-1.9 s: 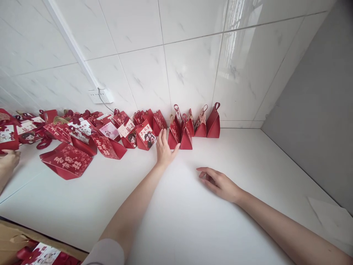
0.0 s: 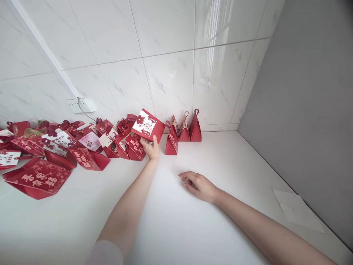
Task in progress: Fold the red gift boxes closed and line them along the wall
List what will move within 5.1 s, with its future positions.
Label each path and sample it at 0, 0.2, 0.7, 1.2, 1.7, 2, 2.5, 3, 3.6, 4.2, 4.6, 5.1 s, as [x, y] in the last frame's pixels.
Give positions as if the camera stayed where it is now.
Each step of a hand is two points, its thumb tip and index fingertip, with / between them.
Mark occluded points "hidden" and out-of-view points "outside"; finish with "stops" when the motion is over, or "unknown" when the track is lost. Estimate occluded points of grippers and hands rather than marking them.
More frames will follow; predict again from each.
red gift box with window and white card: [148, 126] [147, 127] [185, 160] [186, 155] [188, 157] [202, 151] [197, 155] [185, 162] [191, 164] [175, 165] [175, 166] [170, 180]
left hand: [153, 135]/[144, 134] [146, 140]/[142, 133] [176, 161]/[178, 150] [173, 153]/[180, 150] [171, 152]/[182, 152] [172, 153]/[184, 156] [180, 163]/[183, 153] [165, 149]/[172, 142] [173, 144]/[175, 142] [154, 171]/[162, 153] [157, 162]/[161, 145] [147, 160]/[150, 150]
right hand: [187, 184]/[180, 177] [189, 178]/[187, 163] [202, 165]/[201, 156] [197, 162]/[197, 154] [196, 163]/[197, 163] [207, 158]/[201, 158] [194, 169]/[194, 158] [184, 191]/[182, 193] [184, 189]/[177, 188] [198, 171]/[195, 175] [186, 179]/[185, 192] [187, 176]/[187, 194]

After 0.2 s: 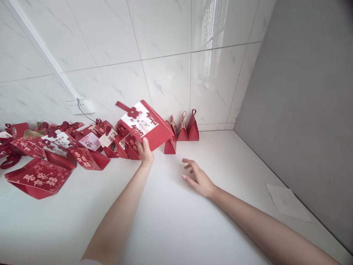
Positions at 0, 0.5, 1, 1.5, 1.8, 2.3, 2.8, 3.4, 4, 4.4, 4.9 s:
red gift box with window and white card: [146, 127] [183, 157] [184, 153] [186, 155] [199, 149] [194, 152] [183, 158] [188, 160] [173, 162] [173, 163] [169, 176]
left hand: [145, 139]/[142, 132] [174, 159]/[177, 149] [171, 151]/[179, 149] [170, 151]/[180, 151] [171, 152]/[182, 155] [179, 160]/[181, 152] [163, 147]/[171, 140] [171, 142]/[173, 140] [153, 167]/[161, 151] [156, 159]/[160, 144] [146, 158]/[149, 148]
right hand: [187, 174]/[185, 160] [200, 162]/[198, 153] [194, 160]/[194, 152] [194, 160]/[194, 161] [204, 155]/[199, 156] [192, 166]/[192, 156] [182, 186]/[180, 189] [182, 184]/[176, 184] [195, 168]/[193, 172] [184, 175]/[183, 188] [185, 173]/[185, 189]

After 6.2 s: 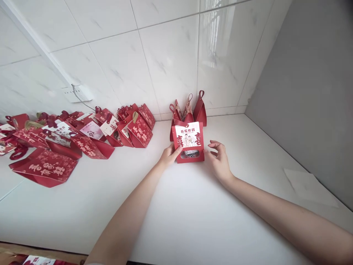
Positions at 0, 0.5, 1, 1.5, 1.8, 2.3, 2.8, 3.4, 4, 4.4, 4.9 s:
red gift box with window and white card: [188, 142] [188, 139] [189, 137] [187, 141] [188, 146] [187, 151] [187, 153] stops
right hand: [205, 150]/[208, 147] [210, 155]/[218, 133] [212, 154]/[217, 134] [210, 147]/[212, 136] [202, 151]/[206, 138] [200, 157]/[198, 149] [202, 148]/[206, 135] [186, 130]/[181, 137] [192, 135]/[188, 138] [194, 140]/[198, 140] [192, 141]/[183, 140]

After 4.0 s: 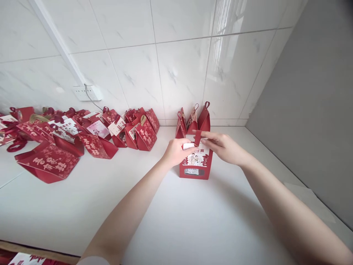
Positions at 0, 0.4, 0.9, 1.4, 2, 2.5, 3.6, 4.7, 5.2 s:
left hand: [200, 149]/[192, 152] [197, 147]/[192, 151] [195, 146]/[193, 150] [196, 147]/[191, 151] [196, 146]/[195, 147] [198, 149]/[194, 154] [198, 148]/[194, 154] [195, 147]/[197, 149] [195, 147]/[198, 147]
right hand: [203, 140]/[197, 143] [203, 145]/[207, 146] [201, 146]/[192, 144] [204, 146]/[193, 145] [202, 149]/[201, 146] [203, 145]/[204, 147] [203, 147]/[204, 150] [207, 148]/[201, 149] [206, 148]/[201, 148]

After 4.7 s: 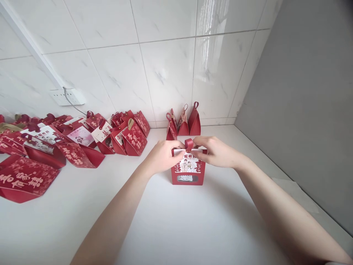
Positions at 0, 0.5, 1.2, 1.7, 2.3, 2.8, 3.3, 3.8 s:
left hand: [184, 151]/[187, 153] [184, 152]/[188, 151] [197, 155]/[191, 161] [193, 157]/[192, 153] [190, 156]/[187, 157] [190, 154]/[188, 154] [187, 152]/[187, 154] [184, 154]/[186, 154]
right hand: [196, 152]/[191, 154] [195, 152]/[190, 152] [194, 142]/[190, 144] [195, 141]/[195, 150] [194, 154]/[197, 156] [198, 153]/[198, 157] [196, 151]/[194, 155] [196, 153]/[190, 155]

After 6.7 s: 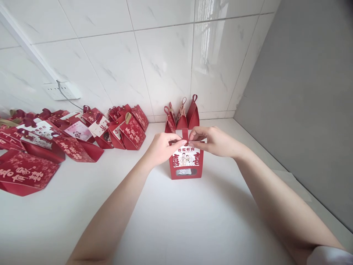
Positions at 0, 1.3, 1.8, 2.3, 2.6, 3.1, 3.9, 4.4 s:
red gift box with window and white card: [186, 160] [186, 161] [185, 162] [186, 162] [186, 162] [186, 163] [186, 155] [182, 148]
left hand: [186, 141]/[184, 149] [184, 140]/[180, 148] [185, 146]/[182, 151] [188, 144]/[181, 152] [185, 145]/[173, 155] [186, 143]/[176, 154] [190, 144]/[189, 148] [177, 148]/[179, 143]
right hand: [192, 144]/[192, 145] [192, 146]/[190, 154] [192, 145]/[192, 151] [191, 148]/[190, 148] [190, 150]/[191, 150] [193, 151]/[192, 151] [187, 133]/[189, 136] [190, 158]/[181, 142]

